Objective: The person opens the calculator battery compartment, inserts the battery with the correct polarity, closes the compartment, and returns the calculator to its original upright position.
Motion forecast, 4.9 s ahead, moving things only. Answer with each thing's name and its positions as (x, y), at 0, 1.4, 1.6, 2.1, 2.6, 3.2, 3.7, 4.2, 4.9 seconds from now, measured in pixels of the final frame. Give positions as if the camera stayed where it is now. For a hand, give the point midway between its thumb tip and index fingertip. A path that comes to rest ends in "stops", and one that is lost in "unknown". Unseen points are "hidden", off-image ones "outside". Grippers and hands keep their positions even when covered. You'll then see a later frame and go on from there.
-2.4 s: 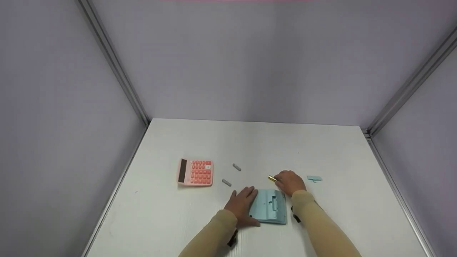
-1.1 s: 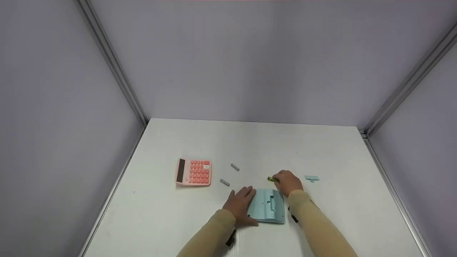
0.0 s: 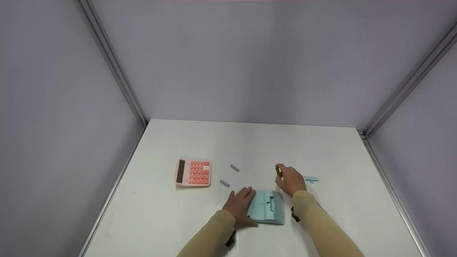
green and gold battery: (278, 173) (279, 176) (278, 179) hidden hidden hidden hidden (277, 198) (276, 197)
right hand: (276, 173) (276, 176) (275, 180) (273, 188) (274, 192) (273, 194) stops

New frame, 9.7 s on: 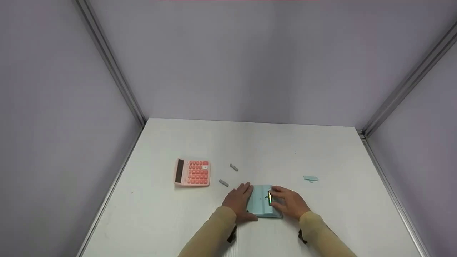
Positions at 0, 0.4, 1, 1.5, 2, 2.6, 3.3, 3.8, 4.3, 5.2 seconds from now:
right hand: (270, 198) (269, 199) (270, 198) (270, 198) (269, 201) (269, 200) (269, 199) (270, 199) (282, 190) (307, 180)

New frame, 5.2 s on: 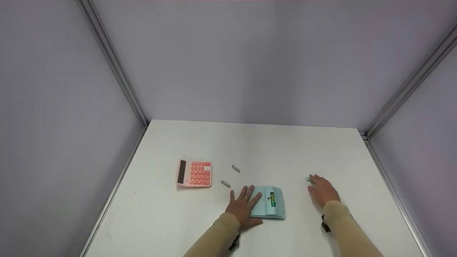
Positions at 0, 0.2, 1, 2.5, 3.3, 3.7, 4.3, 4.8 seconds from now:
light blue battery cover: (309, 178) (309, 179) (306, 183) (301, 191) (301, 193) (301, 193) (296, 192) (289, 193)
right hand: (309, 181) (309, 182) (307, 185) (300, 191) (300, 193) (300, 193) (294, 191) (286, 193)

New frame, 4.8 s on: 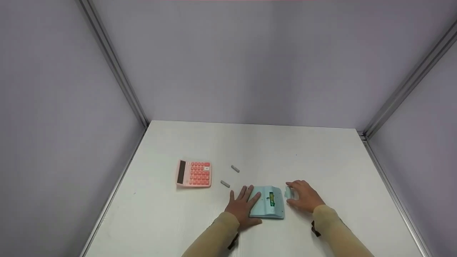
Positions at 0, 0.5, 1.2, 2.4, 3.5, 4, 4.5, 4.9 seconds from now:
light blue battery cover: (288, 193) (279, 196) (273, 198) stops
right hand: (286, 192) (276, 195) (270, 199) (269, 201) (270, 198) (270, 198) (270, 195) (268, 192)

